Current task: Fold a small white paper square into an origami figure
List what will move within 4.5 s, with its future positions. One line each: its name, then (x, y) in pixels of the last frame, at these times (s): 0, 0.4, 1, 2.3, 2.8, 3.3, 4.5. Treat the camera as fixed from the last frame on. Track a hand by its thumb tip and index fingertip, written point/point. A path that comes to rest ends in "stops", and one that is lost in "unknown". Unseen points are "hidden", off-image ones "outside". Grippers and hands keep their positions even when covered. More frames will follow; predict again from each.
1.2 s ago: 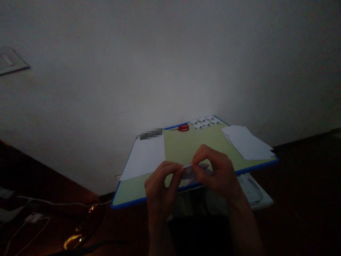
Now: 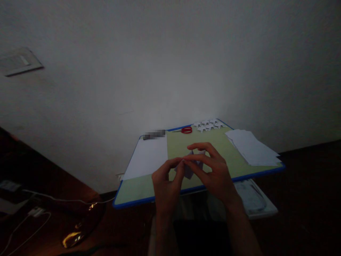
right hand: (188, 161)/(184, 159) (188, 159)/(187, 158) (191, 164)/(185, 163) (187, 165)/(190, 161) (191, 166)/(194, 168) (188, 169)/(189, 165) (189, 164)/(186, 165)

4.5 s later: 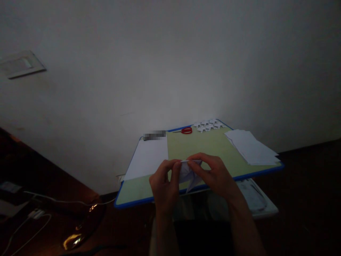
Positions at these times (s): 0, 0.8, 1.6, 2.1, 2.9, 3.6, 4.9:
folded white origami paper: (188, 172) (181, 165) (184, 169) (187, 167) (185, 159) (186, 153) (181, 159)
left hand: (179, 163)/(182, 165) (169, 157)/(169, 156) (179, 160)/(179, 164) (179, 161)/(180, 170) (179, 159)/(173, 157) (182, 161)/(170, 148) (187, 161)/(176, 154)
right hand: (189, 163)/(186, 165) (187, 167)/(186, 146) (186, 166)/(184, 149) (184, 170)/(184, 150) (186, 168)/(187, 143) (188, 156)/(190, 140) (191, 156)/(189, 157)

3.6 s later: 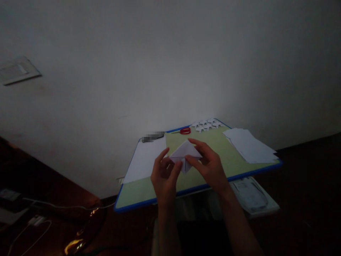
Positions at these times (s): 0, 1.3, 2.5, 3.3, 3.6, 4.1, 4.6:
folded white origami paper: (184, 154) (179, 160) (180, 163) (184, 164) (189, 163) stops
left hand: (181, 162)/(168, 149) (186, 162)/(175, 155) (188, 165)/(171, 150) (184, 165)/(182, 160) (186, 165)/(184, 163) (183, 161)/(182, 161) (183, 159)/(181, 161)
right hand: (186, 157)/(188, 141) (189, 157)/(187, 158) (190, 155)/(185, 154) (189, 157)/(187, 148) (186, 160)/(186, 156) stops

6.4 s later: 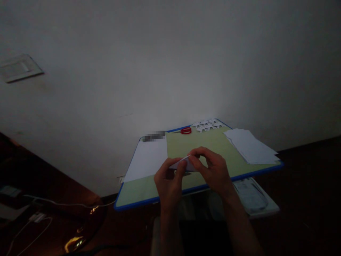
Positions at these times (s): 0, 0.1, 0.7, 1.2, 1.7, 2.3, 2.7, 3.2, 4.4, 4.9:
folded white origami paper: (186, 164) (185, 165) (186, 162) (186, 168) (184, 168) (183, 166) (180, 166) (181, 171) (186, 171) (186, 168)
left hand: (185, 161)/(184, 162) (185, 162)/(184, 164) (191, 164)/(186, 161) (185, 163)/(185, 168) (185, 164)/(185, 169) (181, 162)/(179, 162) (174, 159)/(171, 161) (180, 163)/(180, 161) (185, 166)/(184, 165) (181, 165)/(182, 164)
right hand: (191, 157)/(189, 158) (190, 157)/(189, 158) (191, 155)/(190, 156) (188, 159)/(187, 159) (187, 161)/(187, 161) (187, 161)/(183, 153) (192, 165)/(184, 160) (192, 174)/(183, 175) (189, 169)/(181, 162) (188, 167)/(184, 165)

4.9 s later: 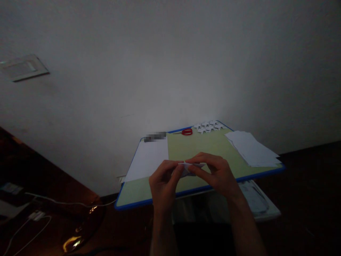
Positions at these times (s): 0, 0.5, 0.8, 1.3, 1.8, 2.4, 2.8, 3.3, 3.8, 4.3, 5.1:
folded white origami paper: (188, 169) (186, 169) (188, 169) (187, 171) (187, 174) (187, 171) (189, 168) (189, 170) (183, 168) (179, 167) (180, 160)
left hand: (183, 166)/(183, 165) (182, 165)/(182, 165) (181, 164)/(180, 167) (181, 163)/(180, 166) (180, 160)/(178, 159) (178, 165)/(187, 164) (189, 171)/(188, 171) (188, 169)/(187, 169) (181, 165)/(180, 167) (179, 165)/(179, 171) (176, 161)/(178, 170)
right hand: (189, 168)/(186, 166) (189, 167)/(188, 165) (187, 169)/(185, 165) (187, 168)/(184, 164) (188, 175)/(181, 165) (189, 171)/(188, 169) (189, 170)/(188, 168) (189, 168)/(191, 171) (187, 168)/(187, 163) (184, 170)/(189, 170) (184, 165)/(187, 163)

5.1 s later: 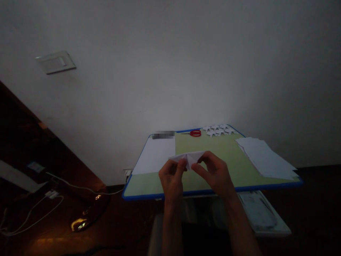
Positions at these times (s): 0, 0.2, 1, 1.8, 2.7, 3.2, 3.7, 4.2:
folded white origami paper: (188, 159) (189, 157) (185, 157) (190, 155) (185, 163) (158, 162) (159, 165) (168, 160)
left hand: (184, 159)/(185, 168) (187, 159)/(188, 162) (187, 161)/(185, 152) (188, 163)/(186, 157) (191, 163)/(186, 163) (161, 159)/(158, 160) (162, 161)/(159, 162) (172, 158)/(167, 157)
right hand: (192, 164)/(195, 163) (192, 162)/(198, 164) (199, 158)/(196, 160) (197, 161)/(199, 147) (198, 161)/(197, 160) (174, 137)/(173, 133) unknown

